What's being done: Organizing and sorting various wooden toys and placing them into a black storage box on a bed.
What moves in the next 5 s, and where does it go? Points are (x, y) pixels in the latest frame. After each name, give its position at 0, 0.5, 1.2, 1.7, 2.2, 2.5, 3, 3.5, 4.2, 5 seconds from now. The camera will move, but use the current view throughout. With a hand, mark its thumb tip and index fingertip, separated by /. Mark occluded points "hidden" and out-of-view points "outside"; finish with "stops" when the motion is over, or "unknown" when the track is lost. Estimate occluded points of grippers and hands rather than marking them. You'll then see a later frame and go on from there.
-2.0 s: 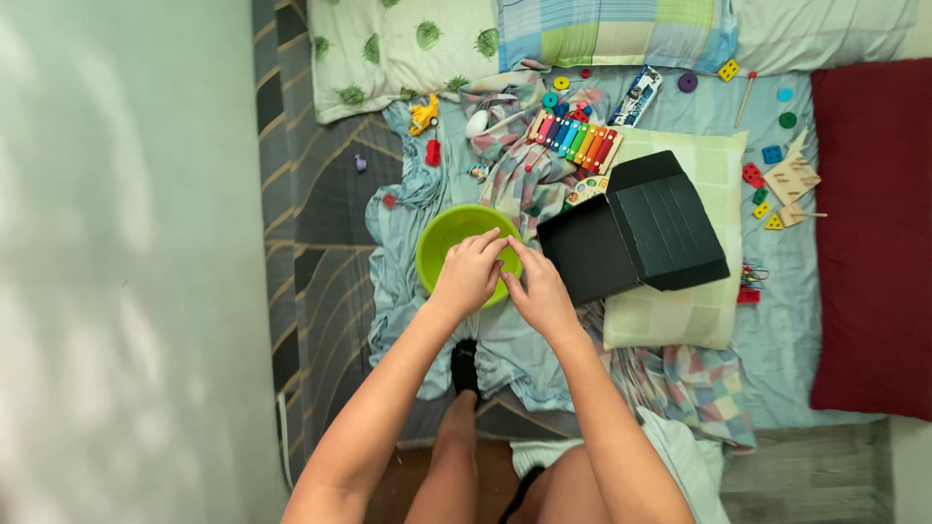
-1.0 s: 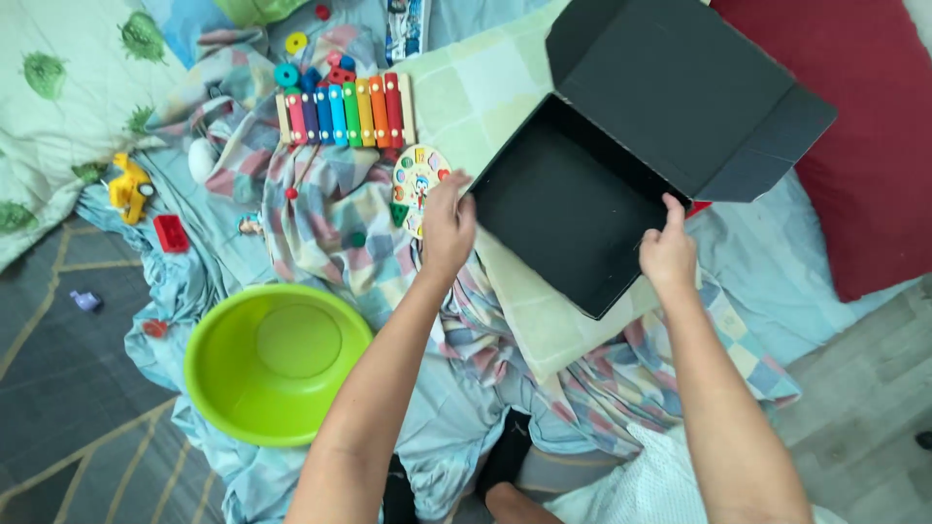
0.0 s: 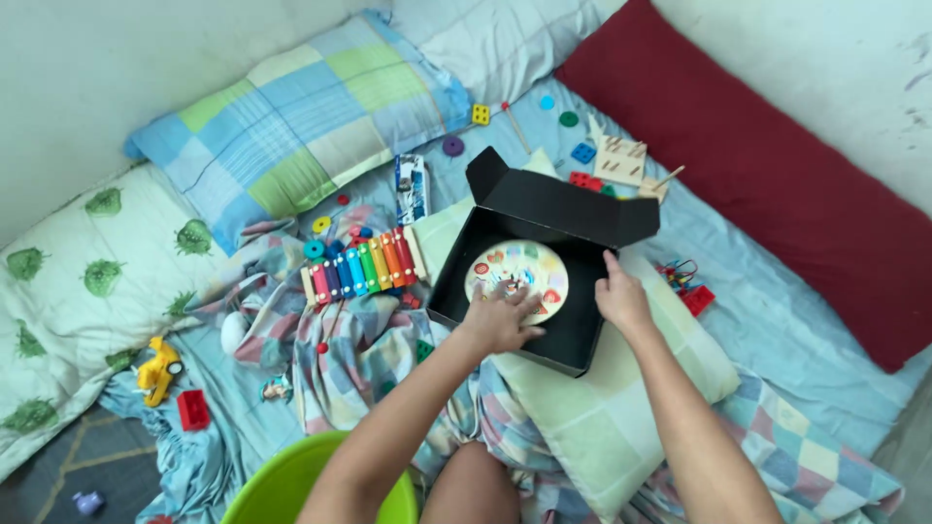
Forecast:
black cardboard box: (532, 262) (542, 249) (533, 274) (522, 265) (522, 265) (522, 265) (522, 265) (522, 265) (515, 264) (508, 264)
round wooden clock puzzle: (517, 281) (497, 268) (528, 319) stops
rainbow xylophone: (364, 266) (348, 256) (513, 270) (524, 293) (518, 273) (547, 261) stops
bead maze with red base: (679, 274) (679, 274) (679, 274) (679, 274) (679, 274) (672, 262) (677, 249) (520, 316) (522, 326) (522, 326)
left hand: (544, 330)/(542, 297) (398, 244)/(380, 201) (491, 291)/(526, 256) (553, 303)/(562, 273) (532, 307)/(539, 283) (639, 342)/(615, 293) (608, 275)/(616, 262) (529, 242)/(528, 231) (596, 228)/(598, 207) (599, 227)/(599, 199)
right hand: (602, 280)/(605, 252) (516, 254)/(514, 234) (490, 380)/(495, 336) (538, 343)/(555, 309) (556, 279)/(559, 266) (663, 266)/(676, 244) (684, 252)/(681, 238) (538, 299)/(537, 288) (630, 190)/(633, 185) (615, 192)/(611, 190)

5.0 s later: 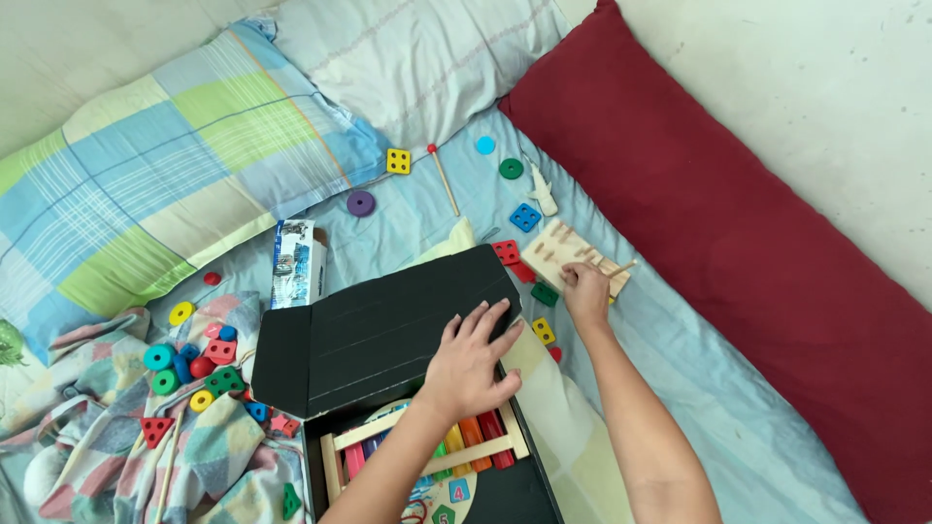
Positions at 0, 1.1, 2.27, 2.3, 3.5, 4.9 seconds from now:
black cardboard box: (408, 400) (391, 411) stops
wooden peg board: (565, 256) (453, 268) (504, 293) (506, 292) (516, 280) (513, 279)
blue square block: (524, 217) (524, 217) (479, 280) (479, 278) (481, 263) (485, 268)
green rectangular block: (545, 293) hidden (521, 264) (520, 265) (492, 314) hidden
yellow rectangular block: (543, 332) hidden (525, 258) (540, 249) hidden (517, 308)
yellow triangle block: (594, 307) (594, 307) (594, 307) (594, 307) (594, 307) (530, 245)
left hand: (514, 379)/(521, 327) (430, 265)/(401, 262) (476, 306)/(454, 266) (474, 306)/(453, 267) (484, 296)/(477, 261) (491, 295)/(482, 263)
right hand: (566, 272)/(563, 269) (531, 280)/(542, 257) (507, 277)/(497, 227) (518, 262)/(515, 214) (472, 345)/(491, 307) (511, 251)/(524, 222)

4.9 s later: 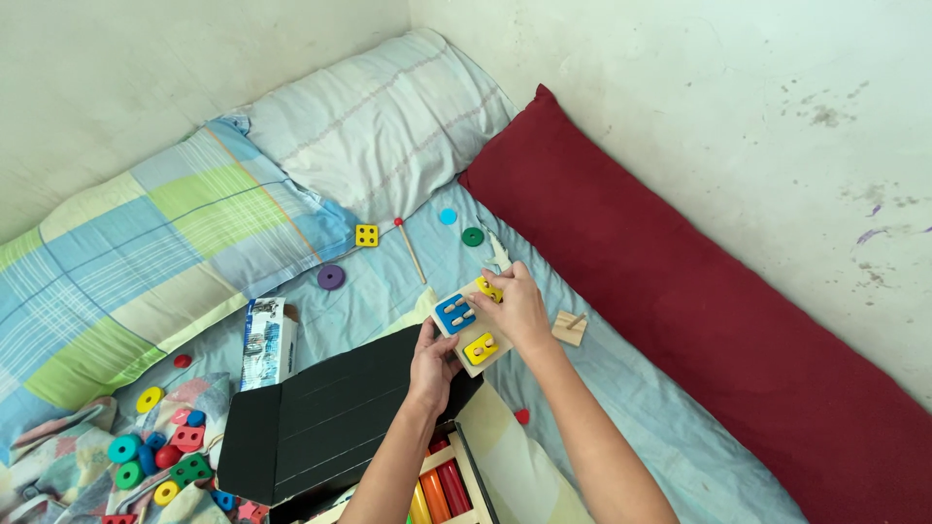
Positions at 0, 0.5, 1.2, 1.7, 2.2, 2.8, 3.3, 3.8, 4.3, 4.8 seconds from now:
wooden peg board: (476, 322) (474, 320) (476, 320) (510, 339) (401, 300) (331, 280) (323, 285) (237, 314) (111, 427) (183, 383)
blue square block: (454, 313) (452, 309) (457, 311) (475, 315) (388, 282) (334, 282) (335, 286) hidden hidden hidden
yellow rectangular block: (481, 348) (475, 350) (482, 353) (514, 374) (381, 324) (323, 298) (328, 302) (234, 338) (97, 457) (166, 412)
yellow triangle block: (489, 290) (497, 290) (491, 291) (539, 308) (405, 272) (324, 254) (276, 268) (206, 290) (75, 411) (147, 371)
yellow square block: (367, 234) (367, 234) (367, 234) (367, 234) (367, 234) (393, 250) (290, 258) (200, 309) (65, 421) (135, 373)
left hand: (456, 337)/(448, 308) (448, 337)/(438, 303) (454, 344)/(440, 303) (483, 354)/(475, 317) (371, 304)/(370, 282) (309, 285)/(305, 274) (314, 288)/(304, 273) (242, 336)/(230, 316) (90, 438)/(82, 413) (240, 450)/(243, 433)
right hand: (474, 296)/(485, 269) (476, 302)/(490, 273) (465, 294)/(490, 265) (503, 327)/(524, 273) (466, 244)/(447, 242) (390, 259)/(400, 239) (287, 272)/(299, 244) (219, 318)/(211, 305) (117, 428)/(156, 385) (210, 392)/(225, 346)

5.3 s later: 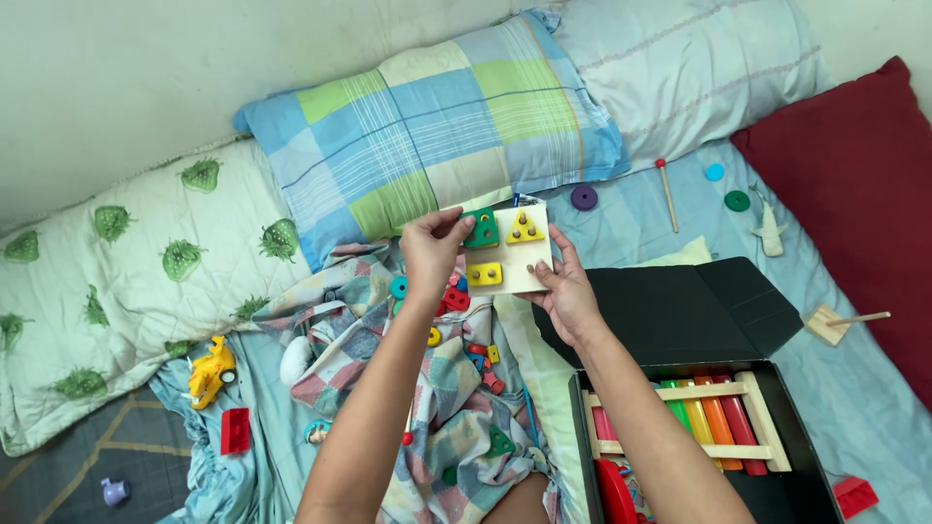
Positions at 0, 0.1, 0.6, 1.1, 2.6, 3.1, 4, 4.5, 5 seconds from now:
wooden peg board: (507, 249) (508, 256) (503, 273) (489, 277) (695, 502) (657, 470) (645, 452) (756, 479) (781, 330)
yellow rectangular block: (485, 274) (486, 279) (480, 294) (465, 296) (643, 503) (615, 473) (672, 481) (709, 486) (750, 350)
yellow triangle block: (524, 229) (525, 234) (524, 253) (509, 259) hidden hidden hidden hidden hidden
green square block: (479, 229) (481, 234) (479, 249) (466, 254) (682, 465) (640, 430) (613, 412) (751, 446) (771, 302)
red triangle block: hidden hidden hidden (436, 274) outside outside hidden hidden hidden
green triangle block: (498, 442) (498, 442) (498, 442) (498, 442) (498, 442) (547, 453) (717, 489) (836, 493) (830, 308)
left hand: (474, 220)/(463, 210) (478, 225)/(466, 213) (428, 308)/(427, 303) (431, 267)/(428, 260) (558, 412)/(564, 396) (520, 446)/(526, 430) (692, 475)/(727, 463) (749, 458)/(673, 369) (772, 302)/(739, 283)
right hand: (538, 263)/(551, 230) (540, 268)/(551, 235) (531, 290)/(548, 256) (518, 295)/(533, 262) outside/(784, 499) (697, 520)/(725, 466) (692, 501)/(716, 447) (782, 509)/(817, 458) outside

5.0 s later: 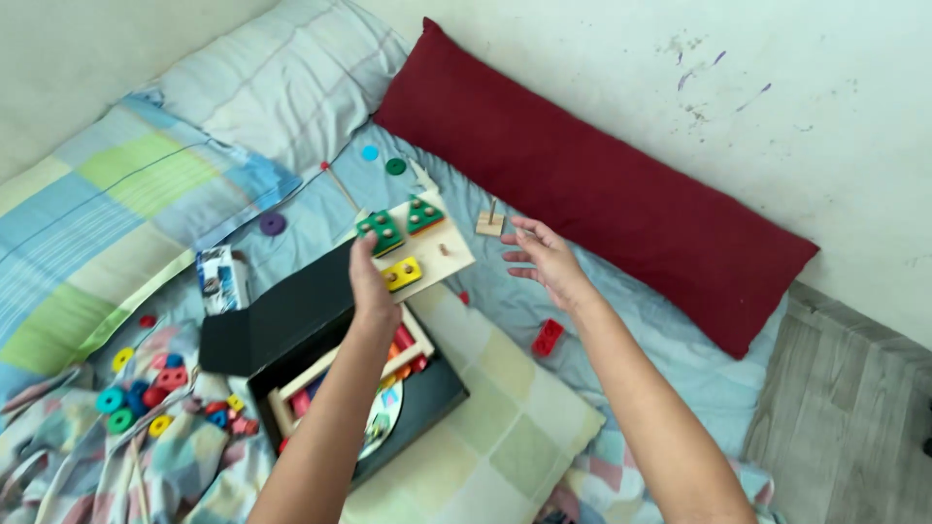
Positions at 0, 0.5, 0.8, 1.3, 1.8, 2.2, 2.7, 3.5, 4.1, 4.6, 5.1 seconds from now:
black cardboard box: (335, 371) (335, 371) (335, 371) (335, 371) (335, 371) (335, 371) (335, 371) (335, 371) (416, 340) (341, 328) (341, 328)
wooden peg board: (412, 247) (377, 246) (329, 249) (366, 247) (387, 260) (384, 255) (359, 233) (356, 226) (271, 306) (126, 445) (56, 463)
yellow rectangular block: (400, 274) (368, 270) (328, 274) (363, 269) (379, 279) (378, 276) (361, 249) (357, 245) (276, 334) (133, 472) (66, 492)
green square block: (379, 231) (349, 237) (298, 250) (339, 243) hidden hidden hidden hidden hidden hidden hidden
green triangle block: (422, 215) (385, 223) (326, 227) (369, 223) (396, 230) (389, 232) (359, 209) (352, 202) (264, 268) (121, 400) (33, 427)
red square block: hidden (420, 227) (420, 227) (423, 257) (337, 223) (353, 239) (331, 216) (322, 219) (213, 307) (41, 457) outside
dark green disc: (396, 166) (396, 166) (396, 166) (396, 166) (396, 166) (396, 166) (405, 191) (419, 233) (446, 272) (167, 412) (86, 440)
pale green checked pillow: (473, 422) (513, 364) (472, 341) (261, 392) stops
left hand: (375, 232)/(372, 228) (343, 237)/(336, 248) (298, 249)/(293, 257) (324, 243)/(330, 243) (334, 247)/(357, 245) (346, 246)/(351, 254) (328, 231)/(339, 238) (319, 225)/(337, 233) (204, 309)/(233, 310) (39, 441)/(93, 446) outside
right hand: (516, 231)/(513, 220) (438, 283)/(434, 277) (399, 272)/(396, 267) (428, 269)/(428, 263) (352, 244)/(337, 234) (384, 200)/(382, 181) (410, 213)/(405, 163) (423, 221)/(422, 228) (448, 286)/(443, 263) (172, 434)/(167, 384) (167, 399)/(174, 379)

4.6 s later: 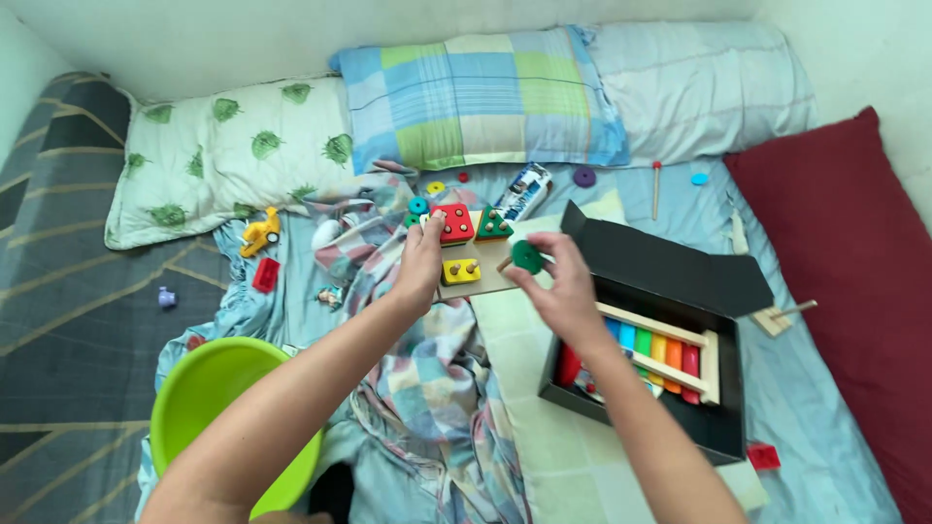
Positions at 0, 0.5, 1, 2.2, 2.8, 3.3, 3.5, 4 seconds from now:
wooden peg board: (472, 252) (396, 225) (386, 254) (389, 265) (378, 261) (386, 261) (359, 260) (323, 257)
yellow rectangular block: (462, 271) (387, 245) (380, 275) hidden hidden hidden hidden hidden
green triangle block: (494, 224) (404, 195) (395, 231) (398, 246) (381, 238) (390, 240) (363, 235) (322, 234)
red square block: (453, 223) (363, 207) (359, 240) (363, 257) (348, 247) (356, 250) (330, 249) (291, 250)
dark green disc: (527, 256) (422, 226) (409, 257) hidden (394, 260) (404, 262) (379, 257) (343, 249)
red rectangular block: hidden hidden (445, 232) (445, 232) (448, 229) (365, 272) (353, 275) (320, 274)
left hand: (453, 212)/(449, 236) (350, 206)/(362, 213) (350, 241)/(361, 249) (351, 259)/(364, 263) (340, 240)/(340, 258) (348, 249)/(359, 255) (325, 247)/(336, 253) (283, 253)/(296, 258)
right hand: (509, 270)/(529, 238) (473, 241)/(481, 231) (442, 278)/(437, 270) (364, 291)/(362, 279) (450, 234)/(456, 219) (381, 283)/(358, 280) (434, 224)/(437, 200) (446, 253)/(455, 249)

